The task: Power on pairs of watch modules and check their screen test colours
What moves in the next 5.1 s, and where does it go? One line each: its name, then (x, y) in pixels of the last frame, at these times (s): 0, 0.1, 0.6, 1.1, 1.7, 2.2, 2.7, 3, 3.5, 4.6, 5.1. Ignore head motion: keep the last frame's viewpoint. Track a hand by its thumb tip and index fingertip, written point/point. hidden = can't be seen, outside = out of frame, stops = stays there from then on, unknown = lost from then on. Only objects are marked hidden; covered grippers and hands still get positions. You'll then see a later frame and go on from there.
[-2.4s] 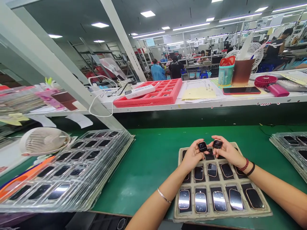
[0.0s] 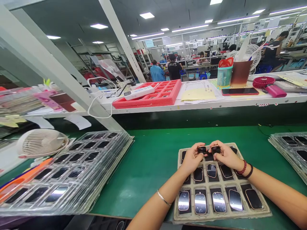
square black smartwatch module: (202, 150) (201, 150) (202, 152) (201, 149) (201, 149) (208, 216) (202, 159) (201, 147) (201, 149) (200, 150) (202, 152)
square black smartwatch module: (216, 150) (216, 149) (216, 150) (216, 149) (216, 150) (216, 150) (215, 145) (228, 167) (241, 214) (216, 149) (217, 151)
left hand: (205, 154)/(205, 145) (205, 152)/(205, 146) (206, 154)/(207, 147) (204, 154)/(205, 144) (203, 156)/(203, 142) outside/(224, 215) unknown
right hand: (214, 155)/(211, 148) (214, 153)/(210, 148) (213, 153)/(210, 148) (214, 155)/(210, 147) (215, 156)/(209, 147) (213, 153)/(209, 146) (218, 142)/(211, 139) (232, 161)/(220, 159) outside/(226, 217) (215, 155)/(210, 145) (214, 152)/(210, 149)

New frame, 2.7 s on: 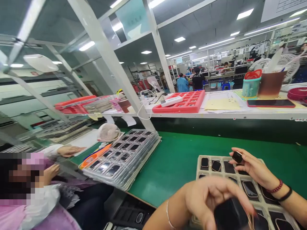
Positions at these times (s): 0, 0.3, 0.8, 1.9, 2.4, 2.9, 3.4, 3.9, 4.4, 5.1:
square black smartwatch module: (223, 167) (222, 156) (222, 158) stops
square black smartwatch module: (237, 157) (252, 178) (264, 218) (238, 162) stops
right hand: (241, 154)/(233, 150) (257, 171)/(243, 168) outside/(249, 221) (237, 168)/(231, 156) (236, 164)/(232, 161) (238, 170)/(231, 160) stops

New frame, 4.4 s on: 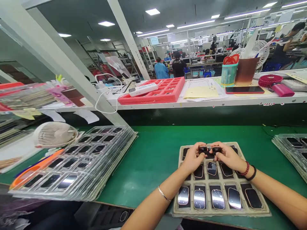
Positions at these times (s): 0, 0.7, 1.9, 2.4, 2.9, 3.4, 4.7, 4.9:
left hand: (204, 155)/(206, 146) (204, 155)/(206, 147) (204, 156)/(206, 145) (204, 154)/(205, 141) (205, 149)/(204, 138) (207, 153)/(206, 142) stops
right hand: (216, 155)/(210, 148) (216, 156)/(210, 146) (217, 159)/(209, 147) (218, 158)/(209, 145) (217, 148)/(212, 138) (215, 153)/(210, 144) (216, 150)/(211, 140) (216, 153)/(210, 145)

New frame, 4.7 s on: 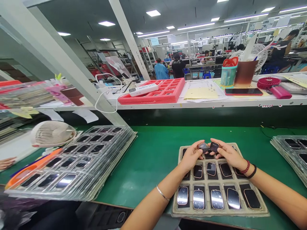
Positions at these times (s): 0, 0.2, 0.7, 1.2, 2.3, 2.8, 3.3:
square black smartwatch module: (203, 147) (201, 150) (203, 151) (208, 153) stops
square black smartwatch module: (214, 147) (216, 149) (220, 147) (220, 151) hidden hidden hidden
square black smartwatch module: hidden hidden hidden (199, 153) (203, 146) (202, 145) (201, 148)
square black smartwatch module: (234, 150) (234, 150) (234, 150) (232, 150) (213, 143) (213, 144) (214, 147)
left hand: (206, 151)/(205, 142) (206, 153)/(205, 143) (205, 150)/(206, 149) (197, 155)/(200, 155) (203, 146)/(204, 138) (203, 146)/(204, 140) (203, 152)/(205, 143)
right hand: (216, 149)/(210, 140) (215, 153)/(209, 145) (218, 146)/(216, 147) (231, 147)/(232, 148) (216, 144)/(211, 135) (215, 146)/(209, 139) (214, 152)/(209, 143)

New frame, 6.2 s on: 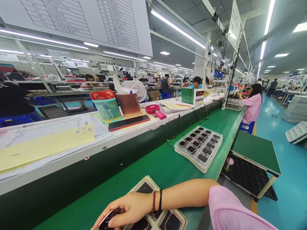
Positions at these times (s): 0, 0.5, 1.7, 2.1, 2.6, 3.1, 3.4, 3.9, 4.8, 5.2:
square black smartwatch module: (108, 220) (109, 218) outside (107, 229) (107, 228) (108, 224) (107, 226) (109, 228) (106, 225) (105, 229)
right hand: (104, 229)/outside (106, 229)/(93, 228) outside outside outside outside/(93, 226) outside outside outside/(94, 227) outside

